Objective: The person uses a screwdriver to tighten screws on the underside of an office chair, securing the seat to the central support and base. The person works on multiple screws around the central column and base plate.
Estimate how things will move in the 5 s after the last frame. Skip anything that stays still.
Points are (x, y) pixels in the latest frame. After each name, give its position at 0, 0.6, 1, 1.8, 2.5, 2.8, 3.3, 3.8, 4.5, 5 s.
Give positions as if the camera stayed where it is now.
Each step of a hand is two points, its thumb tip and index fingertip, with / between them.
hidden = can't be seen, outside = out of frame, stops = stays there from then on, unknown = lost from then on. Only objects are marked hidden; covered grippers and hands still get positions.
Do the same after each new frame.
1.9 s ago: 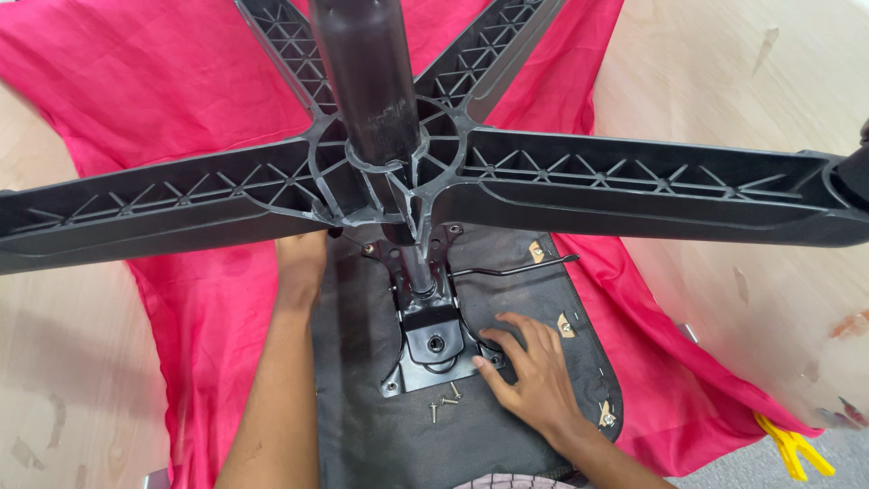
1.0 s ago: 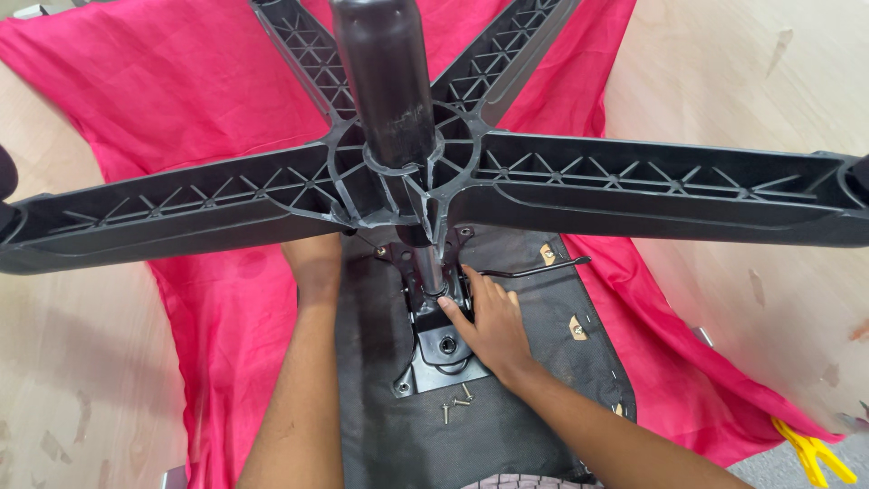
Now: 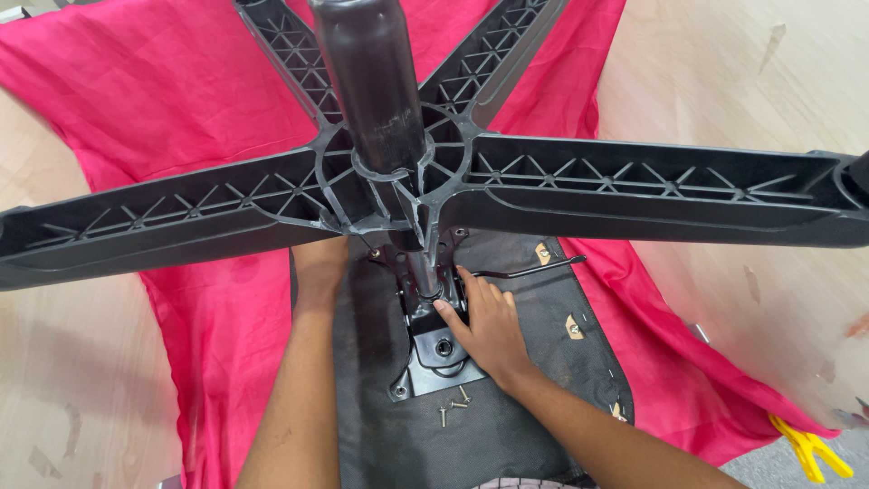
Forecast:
left hand: (344, 218)/(342, 217) (346, 218)/(351, 206) (339, 216)/(336, 214) (344, 207)/(327, 203) (346, 224)/(337, 228) (357, 216)/(357, 211) (357, 217)/(350, 197) (377, 211)/(372, 193) (342, 224)/(342, 207) (345, 209)/(339, 202)

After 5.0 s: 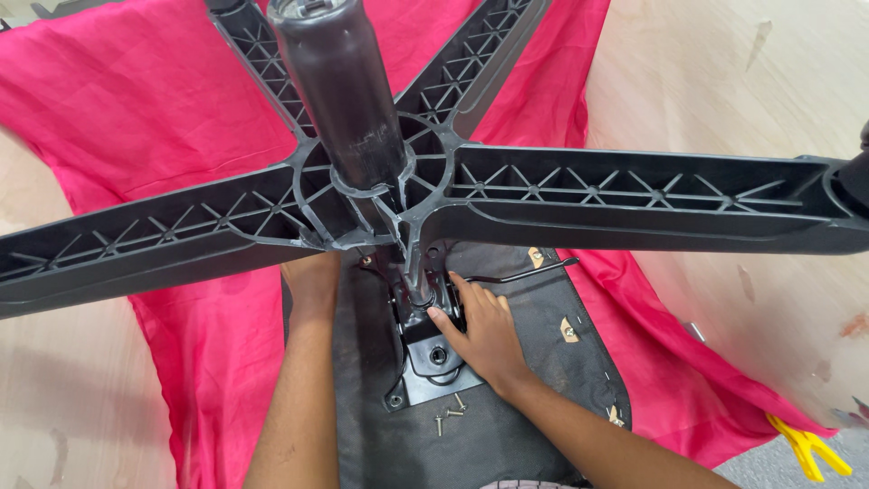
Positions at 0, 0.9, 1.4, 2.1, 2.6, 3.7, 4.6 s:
left hand: (330, 217)/(324, 210) (333, 231)/(335, 218) (331, 222)/(324, 223) (331, 225)/(316, 214) (321, 239)/(322, 229) (336, 229)/(337, 224) (332, 227)/(333, 217)

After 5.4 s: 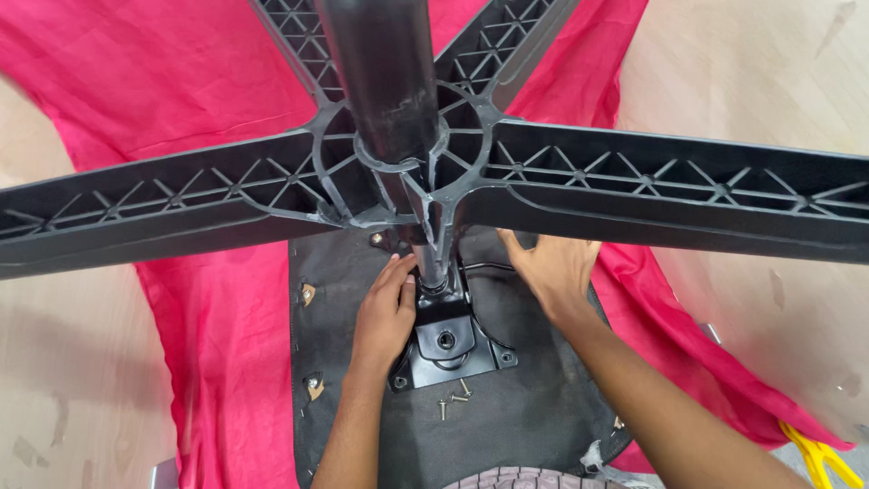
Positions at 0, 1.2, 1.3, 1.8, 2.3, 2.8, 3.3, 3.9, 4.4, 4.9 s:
black-handled screwdriver: hidden (521, 258) (494, 280) (376, 346) (276, 289) (280, 254) (281, 252) (312, 238) (325, 236) (334, 226)
left hand: (407, 279)/(412, 258) (435, 294)/(416, 271) (464, 306)/(434, 276) (409, 315)/(377, 314) (277, 273)/(256, 280) (295, 243)/(270, 246) (298, 242)/(271, 243) (324, 216)/(292, 207) (338, 222)/(332, 223) (332, 206)/(328, 201)
right hand: (500, 227)/(526, 209) (501, 262)/(519, 238) (484, 308)/(500, 281) (445, 372)/(453, 333) (473, 296)/(478, 278) (473, 298)/(481, 288) unknown

